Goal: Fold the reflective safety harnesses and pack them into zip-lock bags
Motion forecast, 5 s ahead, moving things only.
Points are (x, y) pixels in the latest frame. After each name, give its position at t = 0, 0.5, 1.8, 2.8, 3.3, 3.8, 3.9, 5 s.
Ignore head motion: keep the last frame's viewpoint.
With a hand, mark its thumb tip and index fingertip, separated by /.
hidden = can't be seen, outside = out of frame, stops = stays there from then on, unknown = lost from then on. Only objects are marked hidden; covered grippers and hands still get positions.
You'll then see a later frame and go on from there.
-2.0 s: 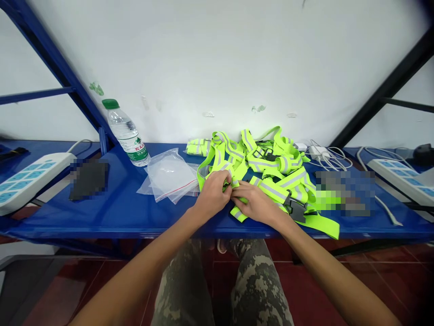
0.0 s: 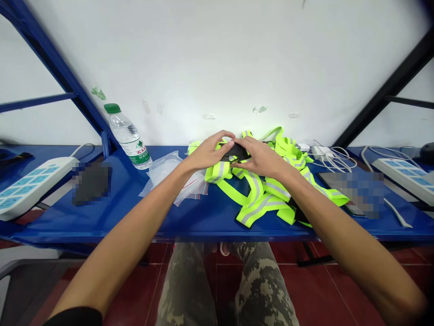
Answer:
neon yellow reflective harness: (231, 167) (240, 152) (231, 162) (233, 174) (233, 173) (234, 174) (236, 173) (243, 160)
left hand: (236, 147)/(238, 139) (232, 137)/(236, 110) (227, 172)/(227, 155) (228, 192)/(236, 168) (228, 181)/(243, 155) (221, 183)/(232, 170) (226, 179)/(235, 166) (213, 145)/(214, 140)
right hand: (233, 163)/(230, 142) (236, 135)/(233, 111) (236, 189)/(232, 177) (246, 185)/(239, 168) (240, 181)/(237, 166) (242, 187)/(234, 174) (243, 186)/(237, 172) (256, 159)/(264, 158)

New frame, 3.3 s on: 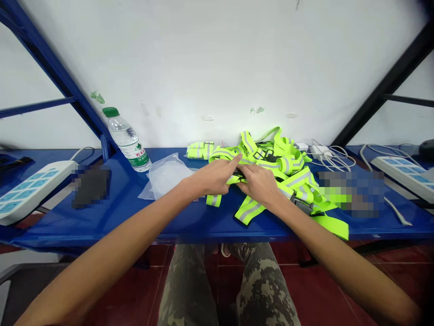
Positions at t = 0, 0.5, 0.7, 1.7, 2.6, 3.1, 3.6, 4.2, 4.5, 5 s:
neon yellow reflective harness: (232, 174) (233, 175) (234, 174) (240, 161) (233, 151) (237, 148) (222, 62) (223, 176) stops
left hand: (227, 182)/(242, 156) (220, 185)/(230, 171) (225, 180)/(234, 167) (211, 147)/(212, 141) (189, 118)/(187, 84) (183, 131)/(173, 128) (139, 56)/(144, 37) (229, 213)/(223, 183) (217, 194)/(222, 179) (243, 207)/(238, 199)
right hand: (239, 182)/(236, 167) (241, 188)/(232, 175) (242, 187)/(235, 173) (253, 160)/(262, 159) (277, 163)/(288, 158) unknown

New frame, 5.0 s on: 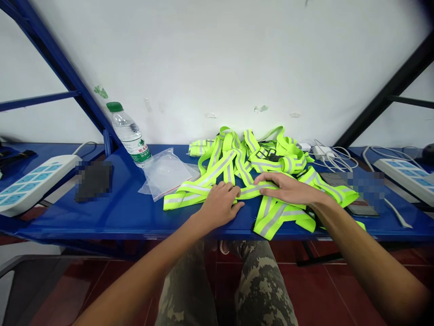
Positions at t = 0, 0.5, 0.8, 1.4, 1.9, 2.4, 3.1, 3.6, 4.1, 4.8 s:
neon yellow reflective harness: (222, 174) (217, 173) (218, 174) (214, 176) (222, 168) (225, 172) (227, 172) (228, 175) stops
left hand: (245, 205)/(239, 197) (238, 187)/(229, 182) (217, 184)/(214, 184) (176, 208)/(156, 188) (222, 182)/(222, 179) (235, 209)/(236, 191) (237, 206)/(236, 197) (232, 189)/(229, 187) (231, 187)/(225, 177) (230, 187)/(234, 187)
right hand: (260, 191)/(255, 187) (225, 173)/(225, 166) (226, 202)/(219, 187) (226, 205)/(217, 197) (233, 205)/(224, 203) (239, 210)/(234, 192) (236, 207)/(231, 198) (237, 192)/(232, 186) (239, 189)/(241, 176) (236, 187)/(234, 181)

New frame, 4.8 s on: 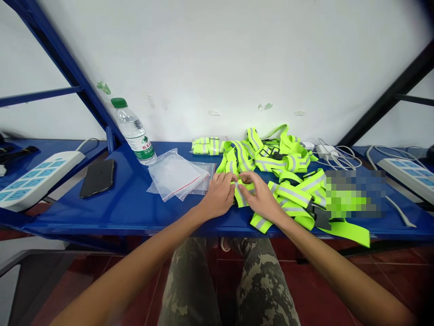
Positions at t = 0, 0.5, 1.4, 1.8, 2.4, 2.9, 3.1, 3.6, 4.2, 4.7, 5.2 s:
neon yellow reflective harness: (235, 172) (237, 173) (236, 176) (236, 176) (235, 177) (234, 174) (234, 175) (232, 178) (233, 185) (234, 182) (234, 178)
left hand: (234, 184)/(237, 184) (232, 184)/(234, 182) (228, 168)/(226, 173) (227, 169)/(227, 169) (227, 172)/(228, 168) (236, 176)/(229, 174) (228, 170)/(227, 172) (225, 157)/(223, 165) (228, 164)/(226, 163) (239, 181)/(230, 180) (230, 155)/(227, 163)
right hand: (240, 185)/(238, 178) (239, 208)/(237, 187) (242, 177)/(247, 184) (242, 176)/(241, 182) (240, 194)/(238, 181) (240, 193)/(234, 183) (239, 187)/(236, 181) (241, 169)/(241, 171) (239, 200)/(235, 180) (240, 193)/(236, 184) (237, 166)/(236, 170)

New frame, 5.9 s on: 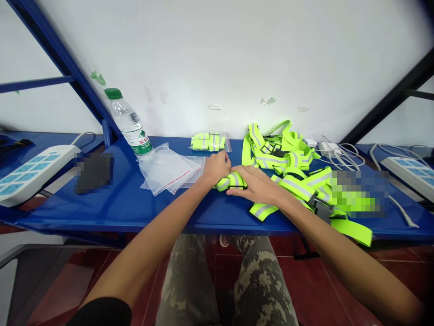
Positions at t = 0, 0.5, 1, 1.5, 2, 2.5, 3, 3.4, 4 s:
neon yellow reflective harness: (232, 180) (234, 173) (235, 169) (232, 171) (229, 167) (239, 161) (240, 165) (237, 168) (246, 164)
clear zip-lock bag: (165, 168) (165, 168) (165, 168) (165, 168) (167, 167) (209, 139) (206, 141) (215, 141) (206, 122)
left hand: (227, 160)/(228, 160) (238, 160)/(238, 157) (235, 183)/(241, 154) (231, 186)/(230, 146) (174, 173)/(184, 168) (220, 154)/(223, 145) (226, 150)/(225, 142) (227, 147)/(225, 139) (230, 153)/(233, 146)
right hand: (229, 191)/(229, 173) (231, 179)/(233, 169) (231, 176)/(234, 170) (226, 183)/(225, 169) (226, 172)/(230, 168) (241, 153)/(240, 157) (234, 160)/(236, 160) (229, 170)/(235, 172) (241, 153)/(239, 157)

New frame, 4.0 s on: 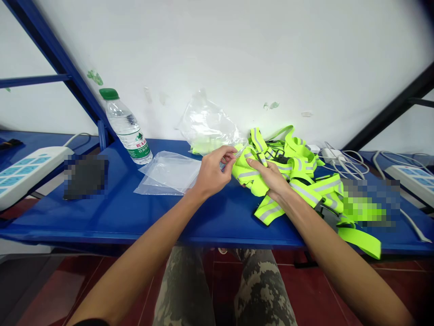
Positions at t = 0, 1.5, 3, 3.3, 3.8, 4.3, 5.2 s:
neon yellow reflective harness: (250, 172) (243, 182) (249, 174) (253, 174) (250, 175) (250, 176) (245, 172)
clear zip-lock bag: (209, 127) (231, 152) (231, 134) (228, 120) (225, 126) (225, 128) (233, 120)
left hand: (233, 160)/(237, 153) (234, 170)/(233, 154) (238, 164)/(242, 156) (244, 168)/(250, 161) (244, 172)/(252, 165) (243, 171)/(249, 164) (240, 157)/(230, 148)
right hand: (245, 160)/(242, 163) (246, 179)/(244, 176) (242, 166)/(245, 157) (249, 159)/(248, 156) (245, 167)/(246, 160) (245, 167)/(241, 170) (252, 160)/(245, 155)

